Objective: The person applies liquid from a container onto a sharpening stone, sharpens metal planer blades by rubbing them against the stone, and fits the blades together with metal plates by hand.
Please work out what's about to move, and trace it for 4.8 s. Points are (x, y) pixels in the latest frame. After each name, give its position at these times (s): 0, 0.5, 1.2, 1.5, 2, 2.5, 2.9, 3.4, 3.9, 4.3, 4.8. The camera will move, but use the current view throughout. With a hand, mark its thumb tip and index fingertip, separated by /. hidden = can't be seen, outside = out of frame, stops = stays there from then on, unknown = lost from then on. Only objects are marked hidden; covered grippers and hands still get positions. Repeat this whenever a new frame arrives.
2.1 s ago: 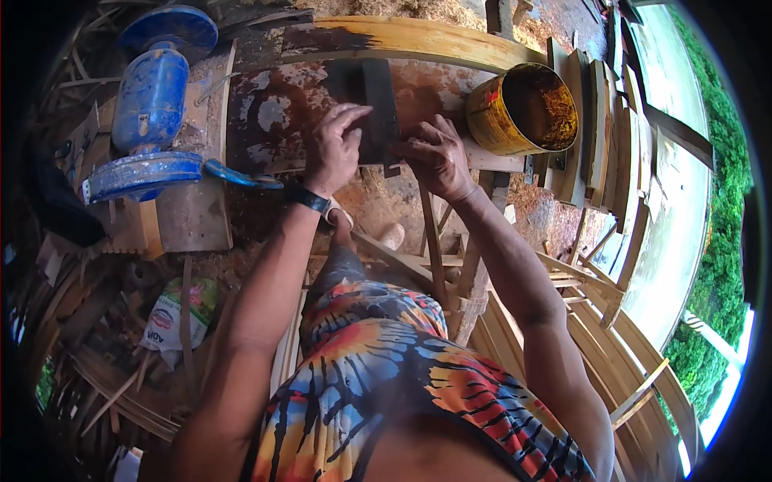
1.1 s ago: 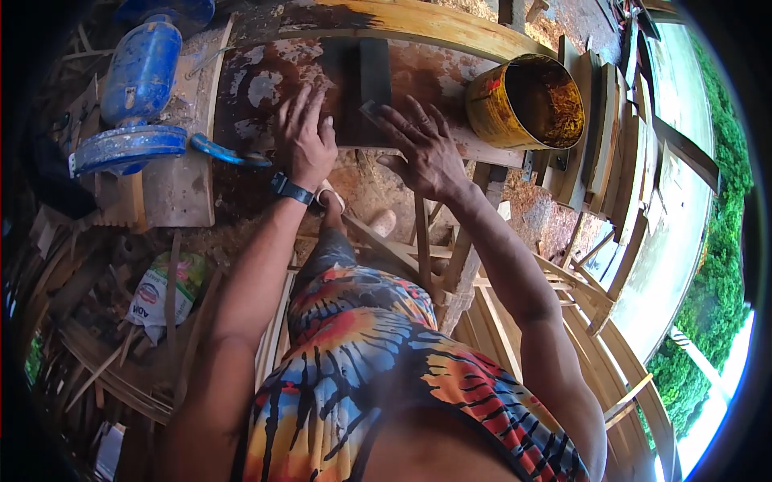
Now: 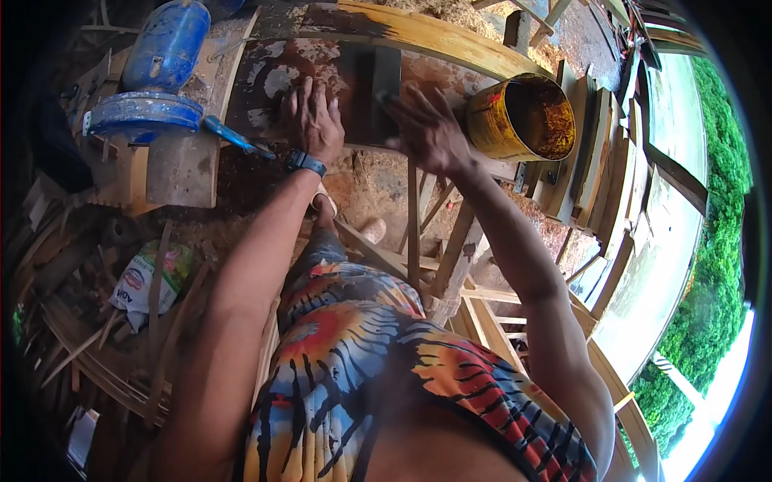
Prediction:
metal planer blade: (392, 107) (388, 79) (393, 119) (390, 123) (397, 132) (391, 114) (392, 127) (392, 127) (392, 119) (399, 155) (401, 149)
left hand: (334, 99)/(323, 82) (334, 100)/(323, 84) (334, 100)/(325, 85) (334, 108)/(341, 85) (354, 125)/(384, 109) (343, 104)/(383, 88) (343, 131)/(384, 104) (342, 129)/(380, 104) (340, 130)/(376, 98) (351, 160)/(386, 129) (352, 163)/(387, 129)
right hand: (392, 144)/(387, 100) (379, 111)/(379, 69) (386, 157)/(394, 116) (376, 163)/(386, 118) (417, 145)/(419, 133) (411, 120)/(413, 120) (409, 128)/(407, 127) (411, 138)/(410, 135) (410, 123)/(413, 119) (417, 162)/(418, 166) (425, 160)/(424, 160)

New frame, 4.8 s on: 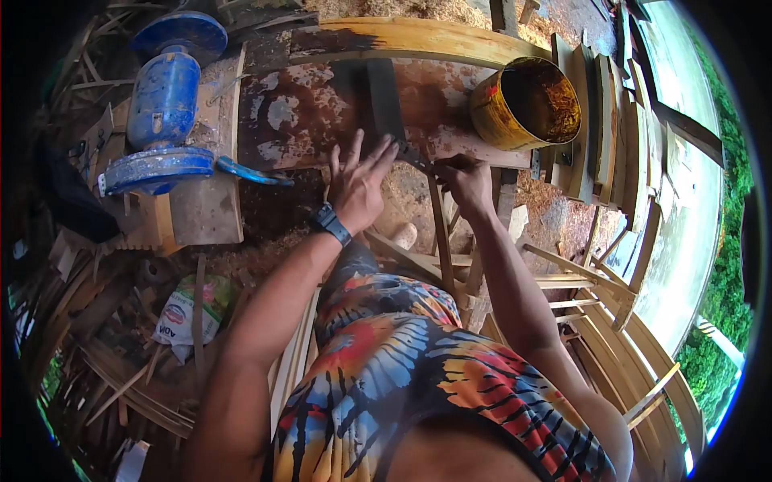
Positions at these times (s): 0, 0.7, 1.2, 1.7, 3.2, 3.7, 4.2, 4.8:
metal planer blade: (411, 158) (381, 108) (379, 105) (390, 103) (384, 116) (382, 116) (382, 116) (383, 92)
left hand: (366, 180)/(394, 141) (339, 131)/(361, 91) (340, 130)/(356, 92) (349, 131)/(369, 96) (352, 142)/(359, 107) (349, 138)/(356, 104) (344, 144)/(355, 104) (349, 116)/(367, 84)
right hand: (437, 165)/(436, 164) (403, 113)/(407, 114) (399, 107)/(405, 106) (412, 106)/(416, 107) (408, 116)/(413, 112) (406, 118)/(415, 112) (406, 116)/(413, 115) (398, 94)/(405, 93)

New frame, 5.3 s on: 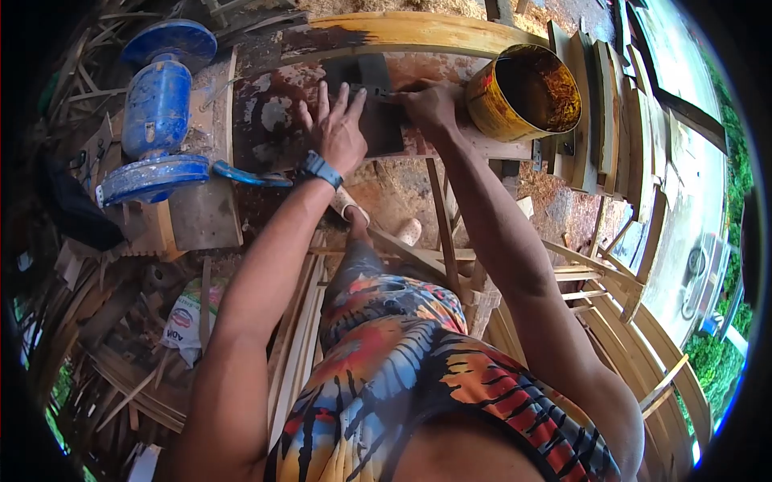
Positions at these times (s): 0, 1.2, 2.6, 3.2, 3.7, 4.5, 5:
metal planer blade: (380, 95) (408, 144) (383, 137) (375, 106) (367, 100) (397, 134) (407, 133)
left hand: (347, 129)/(362, 90) (371, 173)/(386, 137) (352, 169)/(358, 128) (342, 131)/(347, 97) (335, 129)/(336, 94) (362, 162)/(372, 122) (368, 166)/(382, 125)
right hand: (393, 95)/(400, 96) (427, 143)/(434, 139) (403, 140)/(420, 133) (389, 108)/(400, 110) (383, 105)/(402, 111) (415, 135)/(424, 131) (426, 137)/(436, 127)

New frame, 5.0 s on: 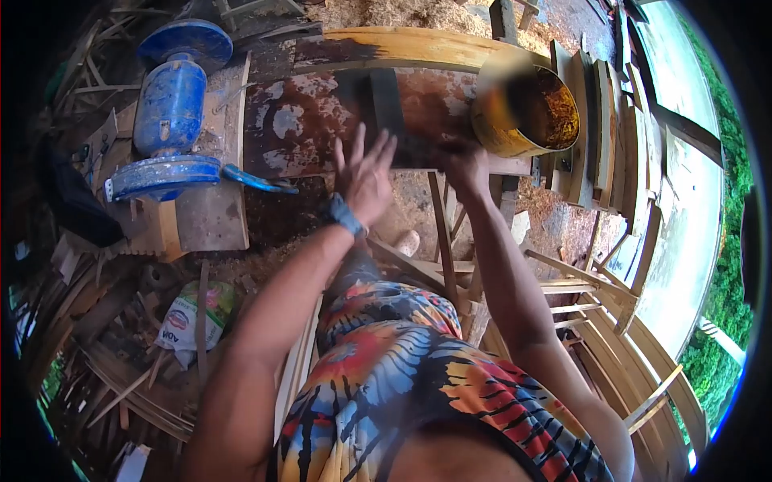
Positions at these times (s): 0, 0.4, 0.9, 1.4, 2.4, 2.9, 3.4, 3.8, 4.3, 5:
metal planer blade: (414, 147) (420, 165) (434, 182) (483, 299) (495, 304) (488, 305) (483, 310) (480, 315) (478, 305) (480, 308)
left hand: (376, 177)/(391, 139) (384, 191)/(399, 155) (413, 188)/(431, 132) (465, 298)/(477, 288) (476, 308)/(459, 314) (485, 299)/(447, 316) (502, 298)/(495, 261) (505, 317)/(481, 258) (483, 322)/(478, 267) (488, 303)/(479, 258)
right hand: (432, 151)/(442, 142) (438, 163)/(443, 159) (462, 203)/(456, 195) (504, 301)/(492, 298) (492, 312)/(486, 309) (486, 318)/(477, 313) (484, 320)/(472, 316) (483, 321)/(471, 319) (476, 316)/(470, 306) (483, 310)/(477, 297)

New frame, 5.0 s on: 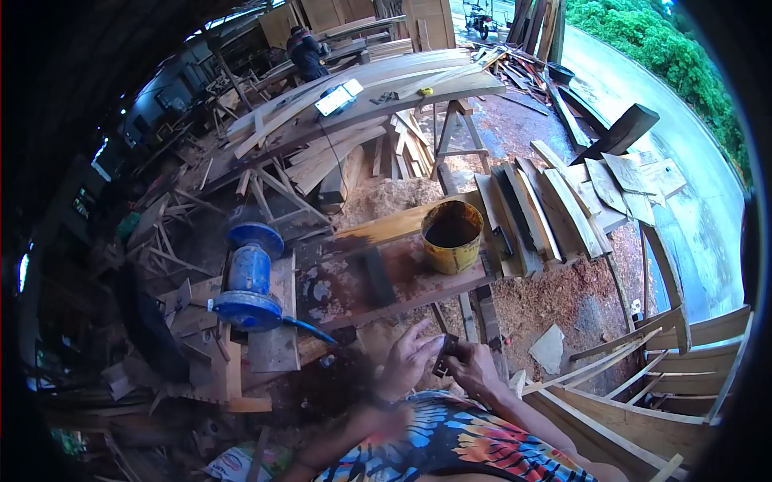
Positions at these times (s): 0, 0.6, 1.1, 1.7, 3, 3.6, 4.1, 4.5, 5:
metal planer blade: (445, 355) (445, 338) (441, 339) (439, 338) (444, 277) hidden hidden hidden (468, 194)
left hand: (436, 340)/(430, 322) (453, 339)/(448, 336) (446, 335)/(443, 339) (446, 335)/(444, 334) (406, 333)/(417, 330) (402, 310)/(407, 309) (442, 237)/(442, 238) (466, 232)/(467, 223) (437, 196)/(437, 190)
right hand: (450, 358)/(446, 354) (440, 349)/(445, 346) (435, 351)/(447, 355) (438, 346)/(439, 347) (449, 286)/(447, 289) (441, 245)/(444, 244) (466, 203)/(464, 200) (476, 201)/(473, 196) (474, 193)/(472, 185)

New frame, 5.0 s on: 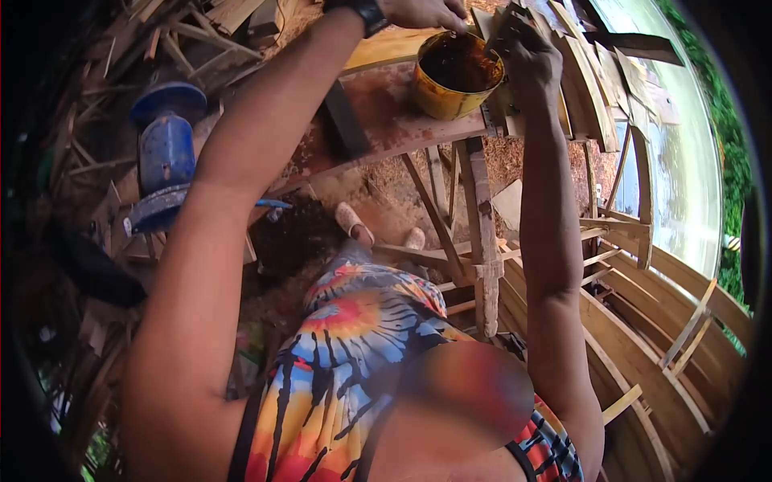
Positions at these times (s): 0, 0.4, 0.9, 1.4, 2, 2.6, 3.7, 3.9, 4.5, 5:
metal planer blade: (497, 30) (361, 116) (356, 137) (357, 137) (335, 109) (361, 146) (362, 144) (343, 122) (351, 133) (360, 143)
left hand: (458, 20)/(454, 12) (347, 112)/(351, 97) (342, 133)/(343, 123) (338, 131)/(339, 123) (315, 103)/(315, 95) (343, 140)/(341, 129) (344, 136)/(342, 127) (323, 114)/(322, 106) (333, 122)/(331, 113) (343, 134)/(341, 126)
right hand: (509, 31)/(505, 21) (354, 118)/(365, 111) (356, 136)/(365, 131) (374, 148)/(383, 146) (346, 112)/(357, 114) (376, 157)/(388, 157) (375, 157)/(389, 157) (355, 129)/(362, 129) (361, 142)/(373, 141) (375, 155)/(385, 154)

